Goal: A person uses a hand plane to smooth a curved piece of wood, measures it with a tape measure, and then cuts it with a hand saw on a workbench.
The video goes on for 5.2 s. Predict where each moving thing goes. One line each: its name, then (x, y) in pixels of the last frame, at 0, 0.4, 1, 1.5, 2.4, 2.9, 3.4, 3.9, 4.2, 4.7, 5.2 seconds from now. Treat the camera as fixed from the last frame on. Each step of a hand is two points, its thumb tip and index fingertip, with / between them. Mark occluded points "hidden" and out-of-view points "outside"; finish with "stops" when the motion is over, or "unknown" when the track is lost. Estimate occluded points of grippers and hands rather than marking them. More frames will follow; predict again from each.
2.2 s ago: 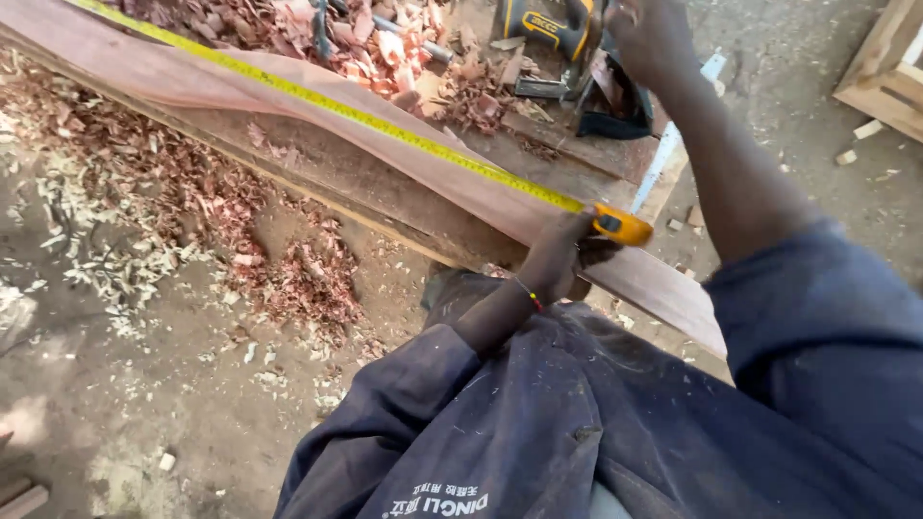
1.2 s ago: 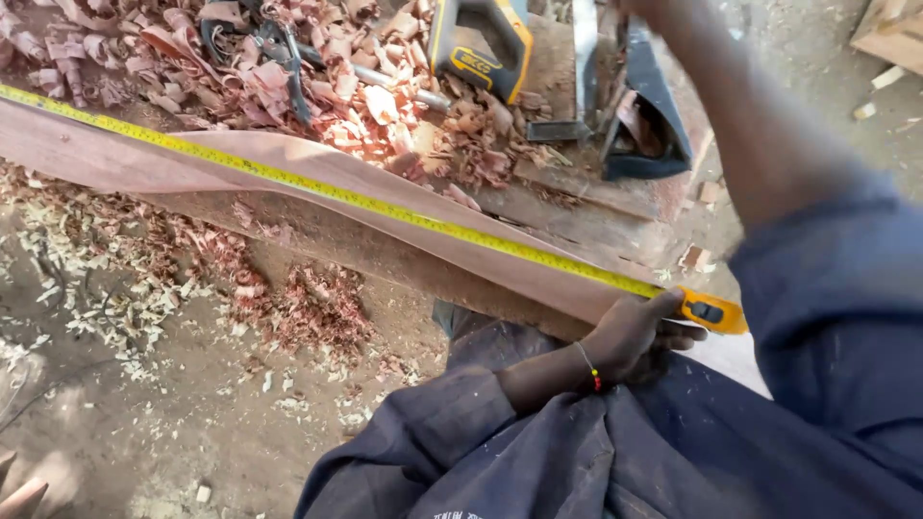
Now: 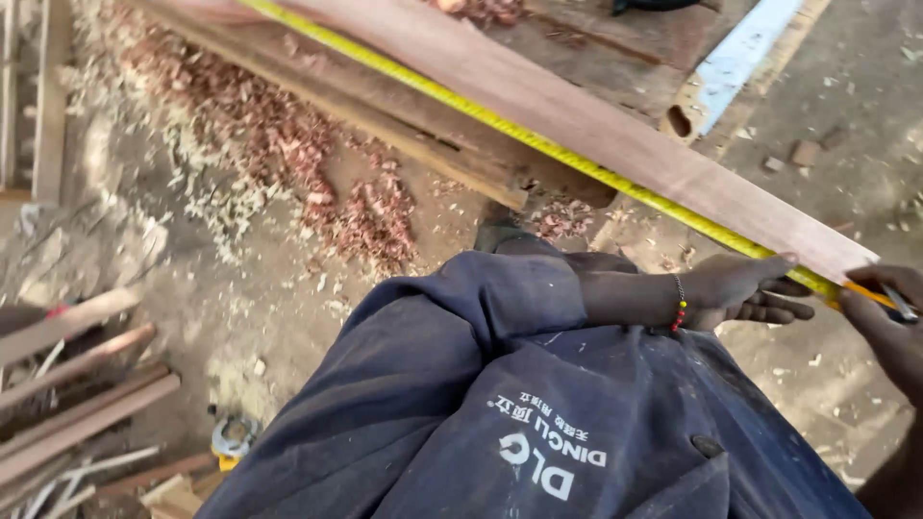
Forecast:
yellow tape measure: (860, 294) (864, 281) (843, 281) (840, 286) (827, 282) (845, 300) (871, 299) (833, 295) (838, 300) (849, 309) (862, 319)
silver and black pen: (897, 303) (907, 295) (882, 291) (879, 294) (867, 296) (909, 311) (917, 314) (890, 285) (869, 285) (868, 284) outside
left hand: (798, 254)/(811, 281) (766, 231)/(779, 264) (756, 232)/(767, 263) (759, 238)/(766, 266) (751, 241)/(759, 271) (836, 291)/(839, 314) (865, 292)/(866, 321) (845, 295)/(840, 318) (853, 290)/(854, 315) (848, 293)/(852, 317) (874, 298)/(874, 318)
right hand: (843, 293)/(847, 275) (850, 282)/(857, 267) (830, 278)/(834, 262) (825, 281)/(832, 267) (814, 288)/(819, 269) (859, 300)/(872, 288) (883, 297)/(897, 283) (865, 275)/(866, 255) (847, 283)/(842, 263) (839, 283)/(829, 267) (903, 290)/(896, 267)

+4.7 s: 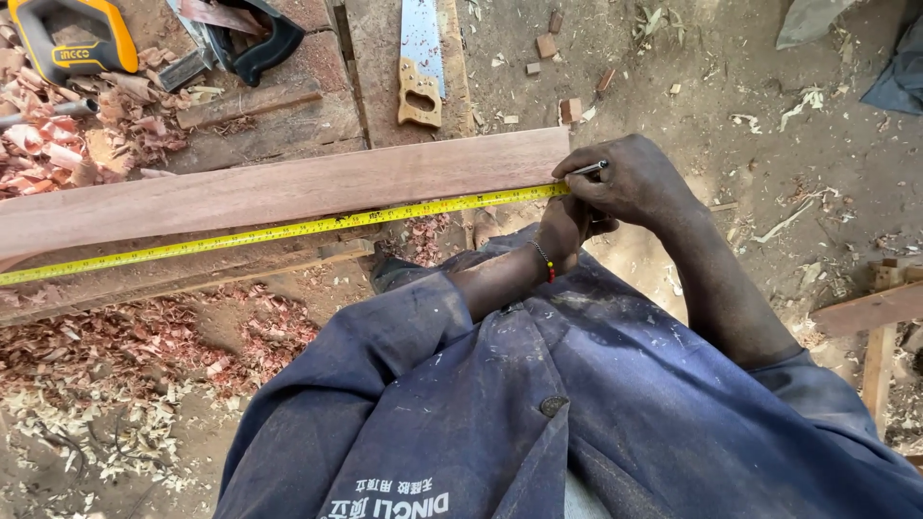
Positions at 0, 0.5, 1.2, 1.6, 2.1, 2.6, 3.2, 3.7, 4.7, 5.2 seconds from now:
yellow tape measure: (603, 185) (608, 193) (363, 223) (195, 195) (1, 83) outside stops
silver and black pen: (587, 169) (627, 167) (330, 135) (158, 117) (180, 66) (335, 249) (534, 259) (587, 245) (560, 232) hidden
metal try square: (192, 61) (192, 61) (192, 61) (192, 61) (142, 13) (367, 199) (506, 207) (528, 183) stops
left hand: (594, 174)/(613, 186) (601, 173)/(618, 182) (210, 235)/(224, 209) (104, 189)/(139, 171) outside (277, 198)/(287, 183) (492, 183)/(495, 163) (524, 149)/(516, 131) (534, 206)/(532, 117) (538, 206)/(533, 119)
right hand: (570, 182)/(559, 174) (593, 168)/(582, 152) (338, 225)/(338, 207) (127, 119)/(124, 118) (197, 69)/(163, 57) (298, 250)/(294, 217) (509, 255)/(510, 237) (568, 235)/(564, 218) (565, 237)/(559, 225) (560, 164)/(555, 167)

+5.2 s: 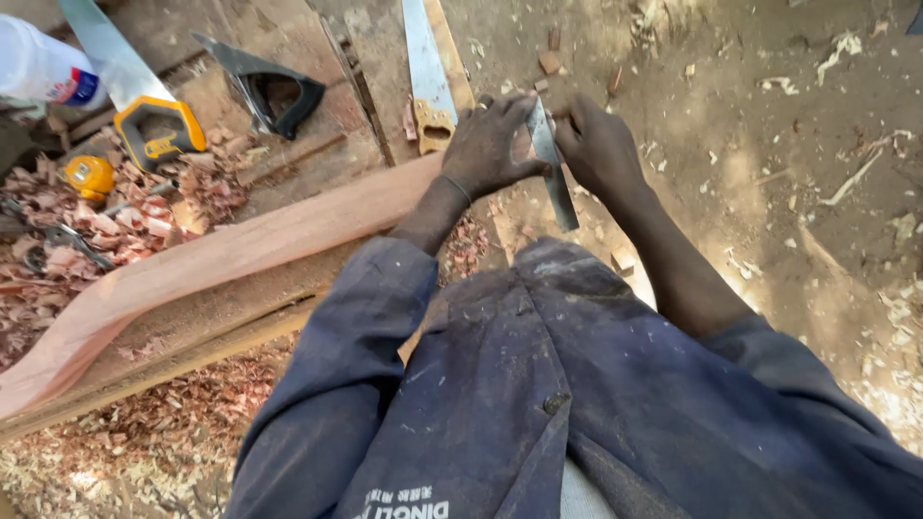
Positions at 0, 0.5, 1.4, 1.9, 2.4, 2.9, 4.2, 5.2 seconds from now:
curved piece of wood: (224, 251) (224, 251) (209, 273) (175, 282) (184, 294) (207, 292) (198, 297) (165, 313)
silver and black pen: hidden hidden hidden (523, 60) (548, 96) (508, 219) (523, 181) (498, 113)
metal try square: (549, 159) (557, 144) (585, 66) (477, 24) (503, 73) (509, 159) (501, 176) (267, 102)
left hand: (555, 173)/(535, 97) (553, 147)/(509, 73) (519, 183)/(494, 176) (491, 166)/(459, 144) (498, 164)/(462, 137) (478, 136)/(481, 123) (506, 166)/(463, 134) (302, 130)/(314, 143)
right hand: (566, 125)/(562, 130) (561, 178)/(550, 185) (579, 131)/(581, 127) (501, 78)/(503, 81) (524, 111)/(529, 115) (527, 190)/(511, 213) (518, 191)/(518, 172) (505, 118)/(497, 131)

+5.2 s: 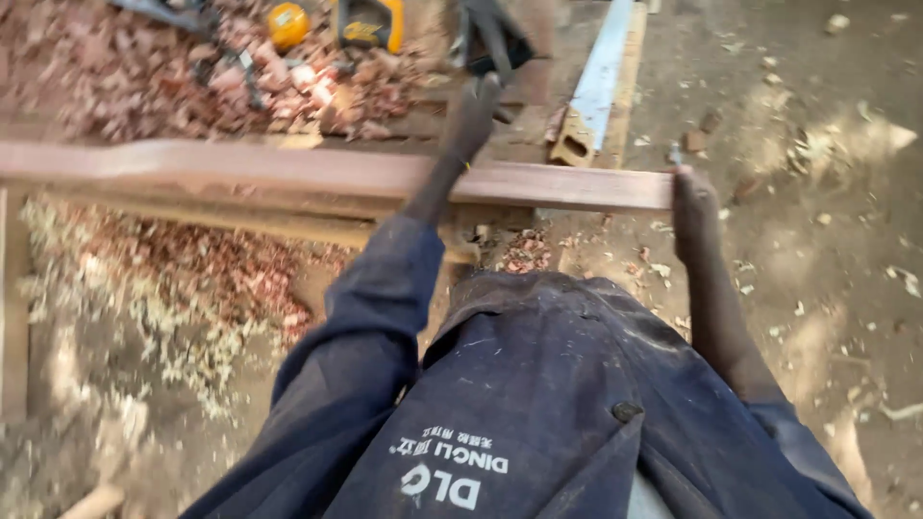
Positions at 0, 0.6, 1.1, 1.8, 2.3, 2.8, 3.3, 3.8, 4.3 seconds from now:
curved piece of wood: (296, 169) (350, 168) (284, 121) (286, 118) (290, 105) (259, 96) (187, 118) (219, 145) (227, 122)
silver and black pen: (676, 159) (698, 152) (631, 105) (720, 200) hidden hidden hidden outside hidden
metal try square: (490, 40) (398, 59) stops
hand saw with yellow and black handle: (369, 22) (369, 22) (369, 22) (369, 22) (369, 22) (369, 22) (369, 22) outside outside
left hand: (499, 80)/(499, 97) (310, 144)/(271, 190) (255, 86)/(223, 133) (551, 169)/(552, 123) (542, 140)/(546, 107) (553, 140)/(554, 88) (571, 143)/(564, 141) (589, 144)/(592, 144) (570, 138)/(574, 131)
right hand: (681, 167)/(661, 174) (703, 181)/(697, 184) (617, 134)/(614, 119) (724, 179)/(732, 159) (912, 164)/outside (679, 40)/(700, 53) outside (378, 34)/(387, 26) outside

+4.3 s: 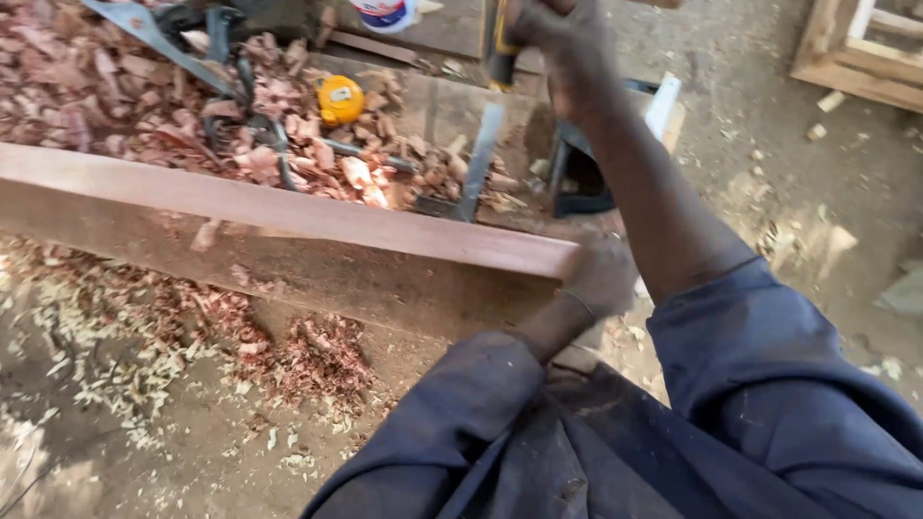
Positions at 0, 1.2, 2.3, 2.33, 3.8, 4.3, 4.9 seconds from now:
curved piece of wood: (245, 202) (346, 227) (354, 230) (357, 231) (368, 225) (367, 231) (354, 235)
hand saw with yellow and black handle: (500, 36) outside (733, 499) (732, 507) (731, 493) (684, 512) (682, 436)
left hand: (631, 276)/(635, 269) (628, 279)/(668, 250) (629, 280)/(676, 248) (629, 281)/(676, 248) (576, 257)/(582, 225) (575, 259)/(585, 222) (570, 252)/(584, 219)
right hand: (507, 33)/(522, 35) outside outside outside (690, 499)/outside outside/(690, 512) (667, 448)/(670, 459)

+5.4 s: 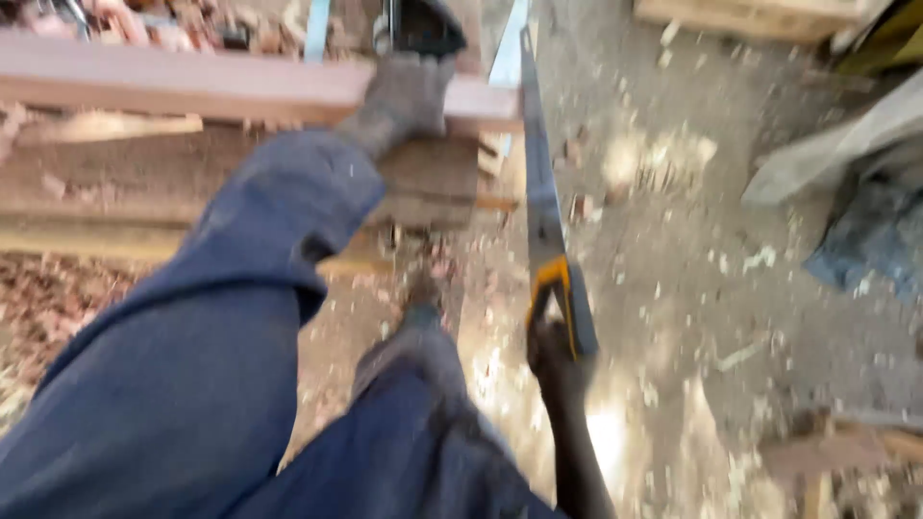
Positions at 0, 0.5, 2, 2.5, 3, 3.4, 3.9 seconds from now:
curved piece of wood: (195, 84) (207, 61) (207, 67) (181, 50) (159, 80) (146, 71) (158, 74)
hand saw with yellow and black handle: (552, 271) (553, 306) (556, 224) (553, 137) (548, 88) (542, 170) (555, 270)
right hand: (550, 293)/(549, 317) (534, 332)/(539, 359) (546, 284)/(547, 296) (542, 227)/(541, 257) (543, 156)/(543, 169) (534, 232)/(535, 250) (544, 286)/(542, 296)

